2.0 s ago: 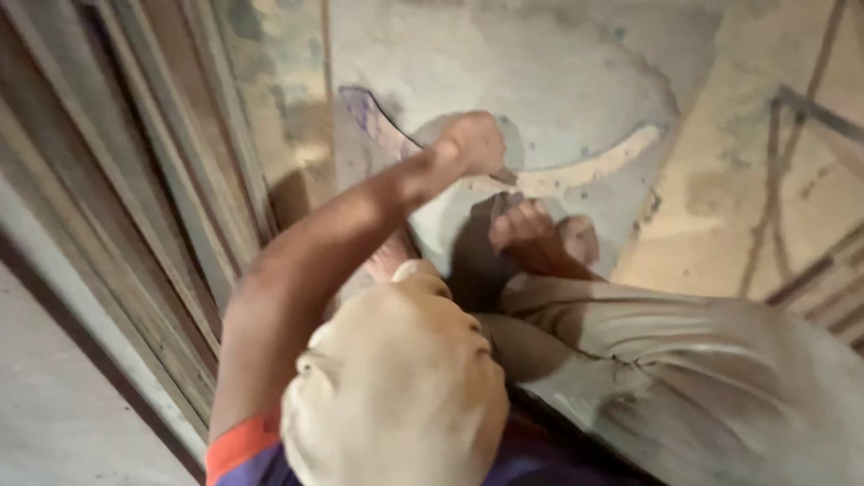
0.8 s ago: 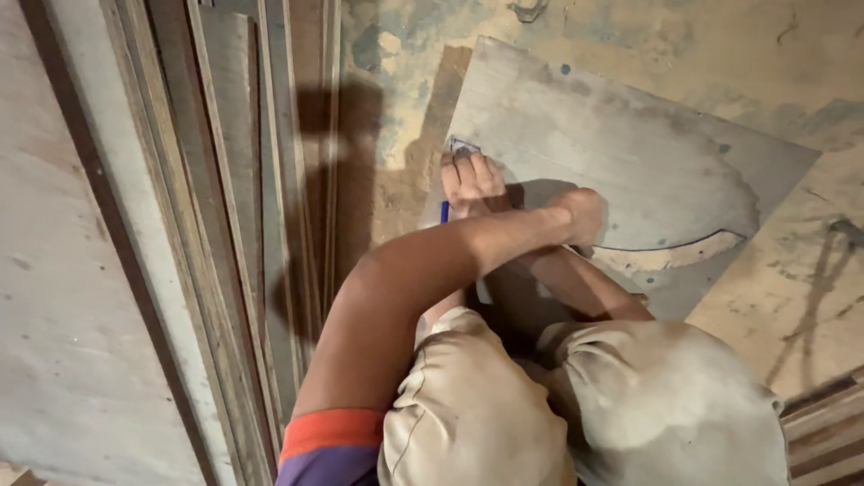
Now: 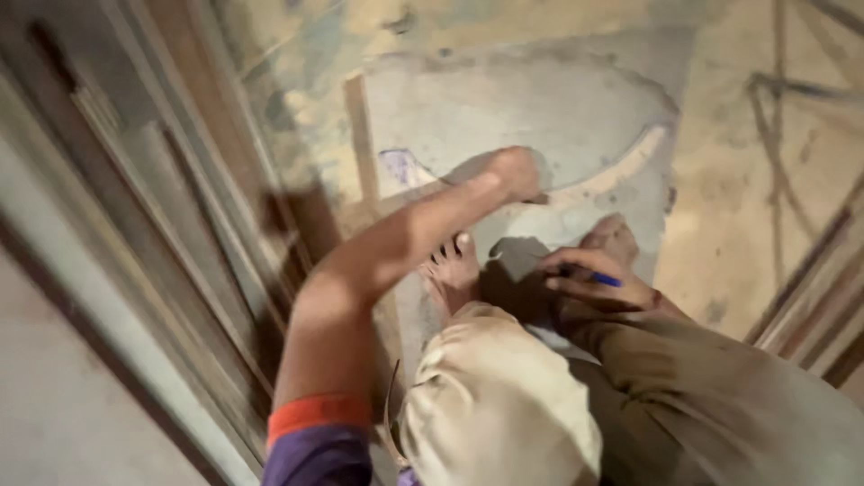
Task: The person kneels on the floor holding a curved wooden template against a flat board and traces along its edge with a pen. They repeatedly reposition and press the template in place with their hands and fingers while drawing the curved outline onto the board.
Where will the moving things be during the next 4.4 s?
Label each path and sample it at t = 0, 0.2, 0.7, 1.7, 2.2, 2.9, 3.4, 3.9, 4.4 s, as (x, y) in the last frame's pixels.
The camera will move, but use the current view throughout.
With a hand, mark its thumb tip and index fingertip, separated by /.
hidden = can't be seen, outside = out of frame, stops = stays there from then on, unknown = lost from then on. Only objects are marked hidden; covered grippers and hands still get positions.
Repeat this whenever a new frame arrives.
curved wooden template: (547, 200) (534, 200) (518, 200) (515, 236) (535, 235) (521, 239) (536, 235) (538, 235) (525, 237)
blue pen: (590, 275) (618, 321) (637, 325) (547, 251) (666, 203) (662, 213) (665, 214) stops
left hand: (544, 206)/(517, 187) (522, 202)/(525, 197) (522, 259)/(529, 253) (468, 276)/(465, 257) (425, 219)/(385, 189) stops
right hand: (553, 288)/(537, 272) (569, 320)/(556, 307) (604, 301)/(587, 294) (548, 251)/(531, 237) (643, 184)/(676, 158) (641, 192)/(666, 172) stops

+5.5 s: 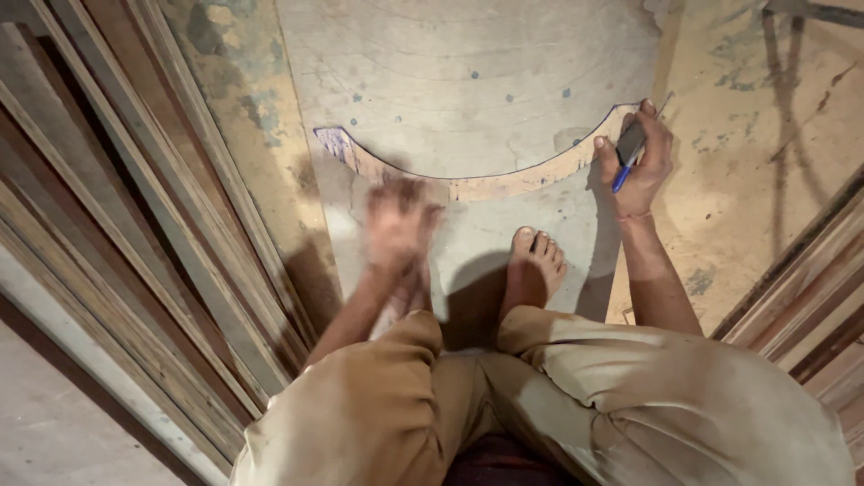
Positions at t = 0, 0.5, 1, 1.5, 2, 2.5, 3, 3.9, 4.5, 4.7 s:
blue pen: (633, 159) (636, 152) (585, 172) (368, 101) (360, 111) (408, 158) (539, 179) (664, 94) (710, 122) (690, 140)
left hand: (441, 205)/(417, 177) (502, 246)/(488, 194) (502, 233)/(491, 188) (507, 234)/(497, 191) (503, 235)/(500, 193) (506, 238)/(491, 213) (486, 233)/(491, 194) (493, 236)/(483, 193) (469, 220)/(488, 190) (449, 201)/(482, 188)
right hand: (601, 138)/(642, 110) (601, 139)/(651, 106) (552, 140)/(547, 110) (342, 119)/(338, 112) (338, 122)/(334, 116) (381, 155)/(379, 149) (521, 182)/(522, 178) (638, 105)/(631, 98) (672, 115)/(675, 107) (658, 121)/(664, 113)

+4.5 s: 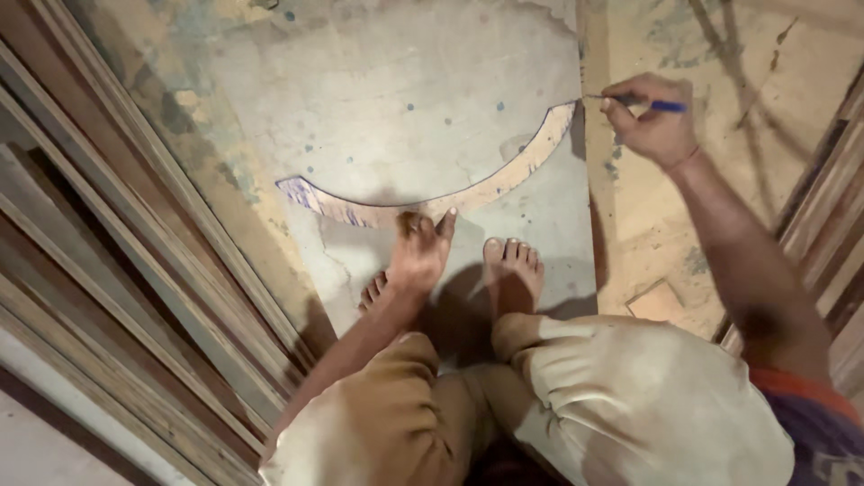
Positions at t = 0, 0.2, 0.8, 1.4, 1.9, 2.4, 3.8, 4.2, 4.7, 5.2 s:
curved wooden template: (443, 207) (445, 203) (452, 198) (475, 188) (480, 193) (479, 190) (441, 224) (444, 253) (446, 248) (451, 246)
blue pen: (644, 103) (631, 123) (557, 207) (401, 276) (319, 241) (314, 239) (475, 235) (487, 253) (581, 200) (584, 197)
left hand: (439, 238)/(450, 206) (418, 223)/(449, 205) (448, 192)/(470, 197) (475, 195)/(459, 185) (481, 189)/(468, 185) (471, 184)/(471, 184) (477, 355)/(475, 347) (487, 373)/(493, 350) (337, 246)/(291, 226) (340, 245)/(290, 218)
right hand: (607, 103)/(608, 95) (595, 111)/(600, 103) (547, 193)/(545, 183) (393, 246)/(378, 222) (308, 218)/(282, 201) (305, 215)/(281, 196) (469, 233)/(457, 227) (484, 260)/(466, 249) (562, 183)/(579, 153) (566, 181)/(579, 155)

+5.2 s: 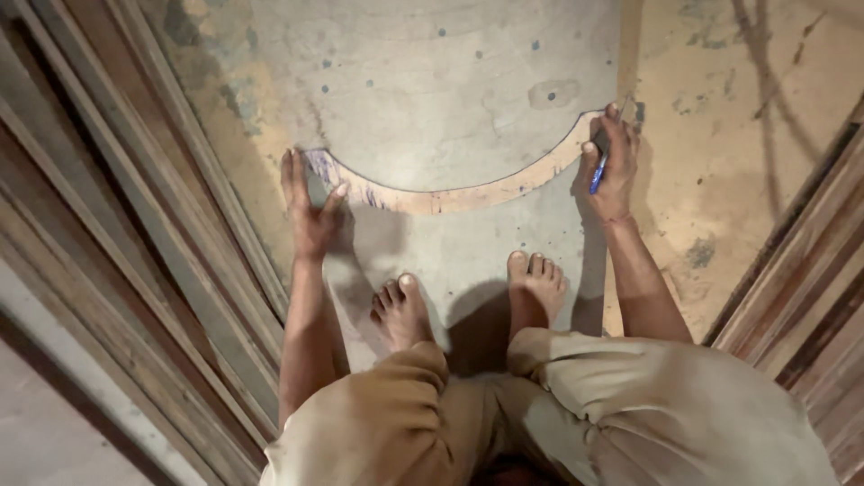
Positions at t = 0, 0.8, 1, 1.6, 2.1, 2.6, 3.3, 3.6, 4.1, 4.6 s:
blue pen: (603, 159) (599, 149) (601, 150) (601, 154) (597, 156) (601, 150) (602, 150) (605, 151) (592, 157) (340, 101)
left hand: (344, 188)/(296, 152) (343, 178)/(293, 143) (344, 176)/(294, 140) (342, 177)/(295, 142) (341, 176)/(295, 143) (342, 175)/(294, 141) (480, 230)/(459, 193) (492, 237)/(474, 189) (487, 243)/(476, 187) (483, 224)/(463, 180)
right hand: (587, 141)/(604, 115) (578, 137)/(598, 109) (578, 138)/(599, 110) (575, 142)/(602, 111) (573, 143)/(599, 114) (571, 139)/(596, 113) (565, 146)/(607, 109) (566, 146)/(610, 109) (568, 124)/(567, 99) (316, 123)/(314, 120)

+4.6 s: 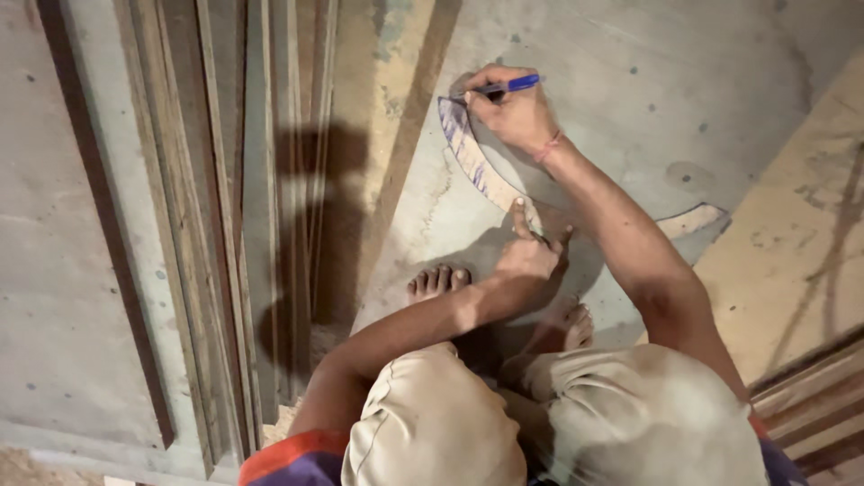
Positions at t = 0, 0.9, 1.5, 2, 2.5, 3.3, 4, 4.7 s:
curved wooden template: (537, 221) (552, 222) (538, 219) (543, 221) (543, 221) (552, 220) (564, 223) (570, 229)
blue pen: (502, 86) (514, 172) (676, 230) (754, 205) (780, 239) (618, 285) (483, 259) (432, 177)
left hand: (552, 261)/(553, 212) (533, 270)/(538, 266) (533, 271)/(559, 224) (533, 269)/(560, 225) (531, 263)/(559, 226) (540, 226)/(538, 213) (566, 228)/(550, 207) (571, 223)/(576, 214)
right hand: (468, 94)/(466, 89) (495, 168)/(492, 162) (664, 232)/(663, 228) (719, 204)/(720, 196) (746, 225)/(746, 222) (620, 266)/(626, 262) (478, 239)/(479, 223) (433, 142)/(430, 118)

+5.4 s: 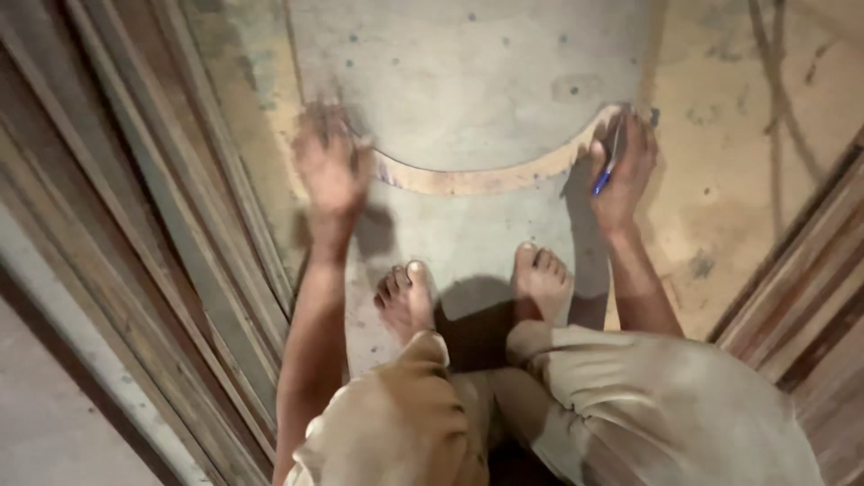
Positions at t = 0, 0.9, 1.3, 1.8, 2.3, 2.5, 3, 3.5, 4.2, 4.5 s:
curved wooden template: (473, 182) (478, 222) (471, 226) (488, 221) (486, 222) (478, 222) (472, 224) (471, 224) (482, 220) (478, 217)
blue pen: (609, 162) (609, 198) (610, 200) (610, 201) (615, 200) (615, 202) (614, 201) (610, 199) (610, 198) (549, 213)
left hand: (365, 144)/(333, 106) (365, 202)/(332, 167) (373, 211)/(334, 172) (376, 209)/(335, 172) (380, 208)/(334, 170) (381, 209)/(331, 167) (380, 210)/(333, 171) (380, 209)/(331, 169) (487, 266)/(473, 221) (486, 270)/(470, 221)
right hand: (593, 144)/(624, 117) (587, 186)/(621, 156) (582, 188)/(623, 156) (584, 185)/(624, 152) (585, 185)/(627, 151) (587, 186)/(628, 152) (584, 188)/(627, 155) (581, 186)/(623, 155) (581, 183)/(622, 152) (518, 182)/(523, 155)

